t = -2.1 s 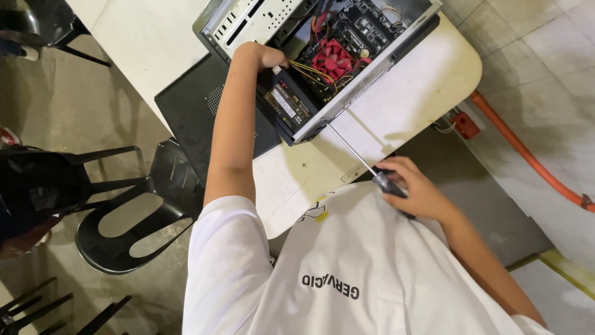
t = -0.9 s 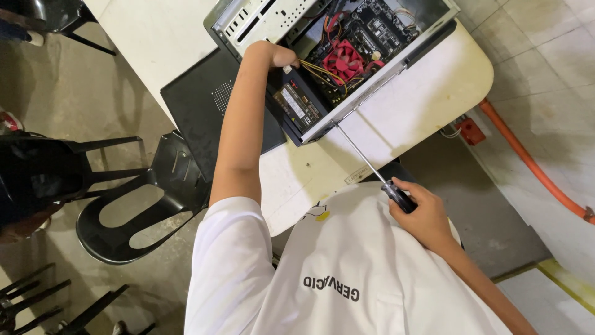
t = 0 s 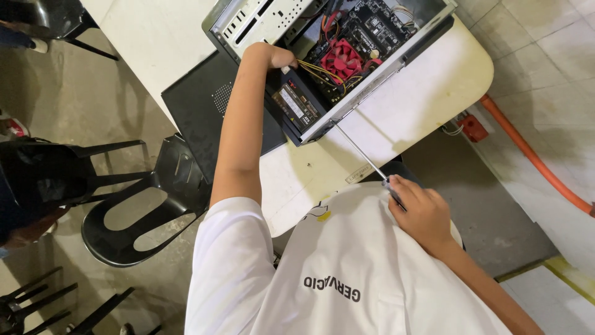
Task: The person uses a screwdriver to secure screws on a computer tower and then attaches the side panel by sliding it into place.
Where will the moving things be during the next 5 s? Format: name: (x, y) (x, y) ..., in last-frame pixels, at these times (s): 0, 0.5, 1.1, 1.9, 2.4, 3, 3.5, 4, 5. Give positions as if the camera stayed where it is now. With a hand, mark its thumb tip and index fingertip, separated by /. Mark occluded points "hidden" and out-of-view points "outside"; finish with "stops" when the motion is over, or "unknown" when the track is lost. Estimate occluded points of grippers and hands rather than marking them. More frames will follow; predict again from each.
right hand: (394, 195)/(392, 181) (390, 191)/(399, 183) (392, 186)/(404, 184) (389, 181)/(401, 180) (384, 181)/(397, 176) (383, 184)/(393, 178) (378, 177)/(375, 181) (375, 172)/(372, 184) (391, 211)/(398, 184)

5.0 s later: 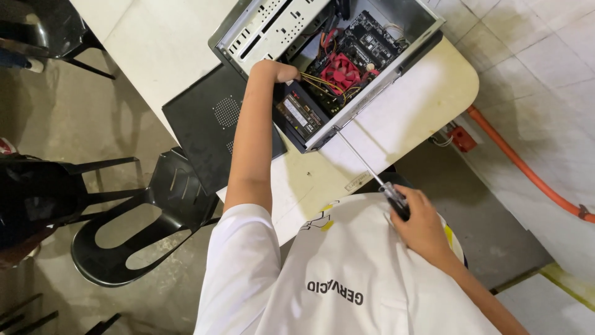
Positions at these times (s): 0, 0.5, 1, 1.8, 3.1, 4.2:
long screwdriver with black handle: (376, 176) (382, 180) (384, 179) (383, 171) (371, 178) (376, 192)
small metal screw: (310, 174) (310, 174) (310, 174) (310, 174) (317, 177) (299, 207)
left hand: (300, 79)/(285, 75) (298, 80)/(288, 85) (303, 78)/(288, 78) (301, 78)/(288, 78) (320, 176)/(318, 173) (303, 204)/(305, 200)
right hand: (391, 212)/(396, 185) (402, 198)/(403, 192) (407, 187)/(393, 198) (393, 195)/(404, 185) (394, 191)/(394, 175) (404, 198)/(396, 185)

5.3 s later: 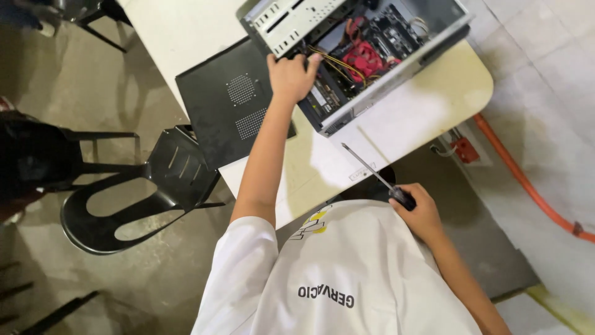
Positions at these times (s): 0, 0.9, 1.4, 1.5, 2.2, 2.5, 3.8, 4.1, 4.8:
long screwdriver with black handle: (379, 177) (369, 166) (367, 164) (367, 164) (364, 182) (362, 184) (368, 178) (371, 175) (373, 176)
computer tower case: (353, 42) (351, 58) (351, 56) (351, 55) (353, 52) (353, 47) (352, 44) stops
small metal screw: (344, 145) (335, 134) (333, 131) (331, 128) stops
left hand: (319, 53)/(303, 71) (302, 43)/(298, 65) (301, 42)/(297, 65) (301, 42)/(297, 64) (304, 44)/(300, 66) stops
right hand: (392, 200)/(395, 189) (383, 189)/(387, 179) (380, 185)/(385, 175) (380, 186)/(385, 177) (366, 196)/(375, 199) (365, 179)/(362, 195) (385, 211)/(392, 198) (392, 206)/(395, 194) (390, 205)/(396, 195)

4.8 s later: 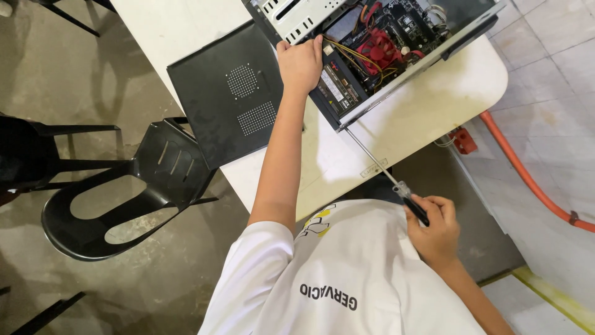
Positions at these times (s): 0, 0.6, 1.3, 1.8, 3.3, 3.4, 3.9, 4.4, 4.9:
right hand: (408, 207)/(414, 197) (401, 215)/(405, 203) (418, 199)/(415, 208) (412, 199)/(416, 194) (398, 205)/(410, 200) (397, 204)/(413, 199) (399, 208)/(398, 198) (404, 185)/(391, 209) (398, 198)/(408, 187)

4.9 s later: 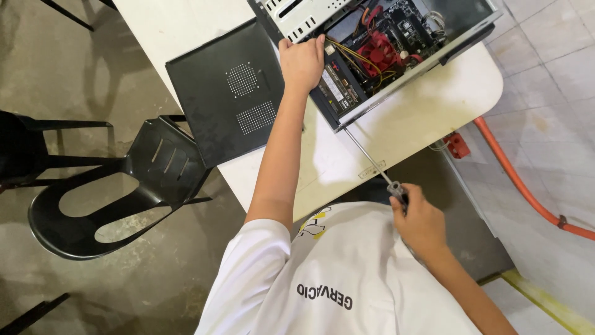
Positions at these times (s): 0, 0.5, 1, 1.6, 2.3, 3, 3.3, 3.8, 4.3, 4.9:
long screwdriver with black handle: (383, 174) (374, 173) (378, 180) (381, 177) (384, 174) (452, 162) (521, 114) (503, 54) (460, 83) (460, 83)
computer tower case: (370, 36) (368, 37) (370, 36) (369, 34) (369, 31) (369, 25) (361, 22) (368, 31) (370, 31) (369, 25)
black vented side panel: (234, 91) (234, 91) (234, 91) (234, 91) (234, 91) (234, 91) (234, 91) (234, 91) (237, 98) (218, 95)
left hand: (322, 35)/(316, 59) (321, 35)/(315, 60) (320, 36)/(315, 59) (321, 37)/(315, 61) (320, 37)/(313, 61) (318, 85)/(289, 80) (301, 85)/(280, 73) (279, 77)/(268, 65) (230, 143)/(224, 160) (196, 148)/(191, 156)
right hand: (394, 200)/(404, 189) (384, 204)/(394, 192) (390, 191)/(377, 203) (384, 195)/(384, 179) (383, 184)/(379, 176) (434, 170)/(433, 163) (480, 140)/(488, 131) (456, 93)/(465, 79) (473, 37)/(473, 35) (455, 28)/(459, 17)

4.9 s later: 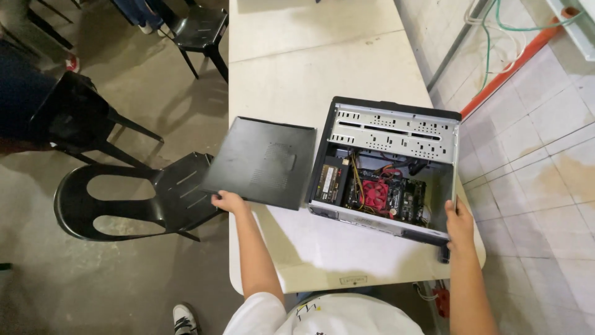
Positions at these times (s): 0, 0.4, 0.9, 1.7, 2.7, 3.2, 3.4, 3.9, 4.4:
computer tower case: (386, 169) (369, 167) (314, 158) (314, 158) (335, 155) (314, 186) (309, 189) (300, 193) (292, 195)
black vented side panel: (262, 163) (185, 175) (212, 204) (280, 227) (306, 182) (317, 185) (314, 187) (309, 191) (304, 192)
left hand: (223, 191)/(215, 195) (149, 226)/(131, 226) (166, 299)/(163, 294) (218, 233)/(210, 219) (257, 193)/(250, 187) (266, 186)/(256, 175) (263, 185)/(255, 170) (274, 229)/(260, 212) (271, 225)/(258, 209)
right hand: (448, 198)/(454, 193) (407, 212)/(419, 209) (345, 191)/(310, 182) (352, 155)/(342, 153) (409, 144)/(410, 154) (392, 187)/(400, 181) (382, 198)/(396, 190) (383, 210)/(384, 197) (394, 204)/(384, 200)

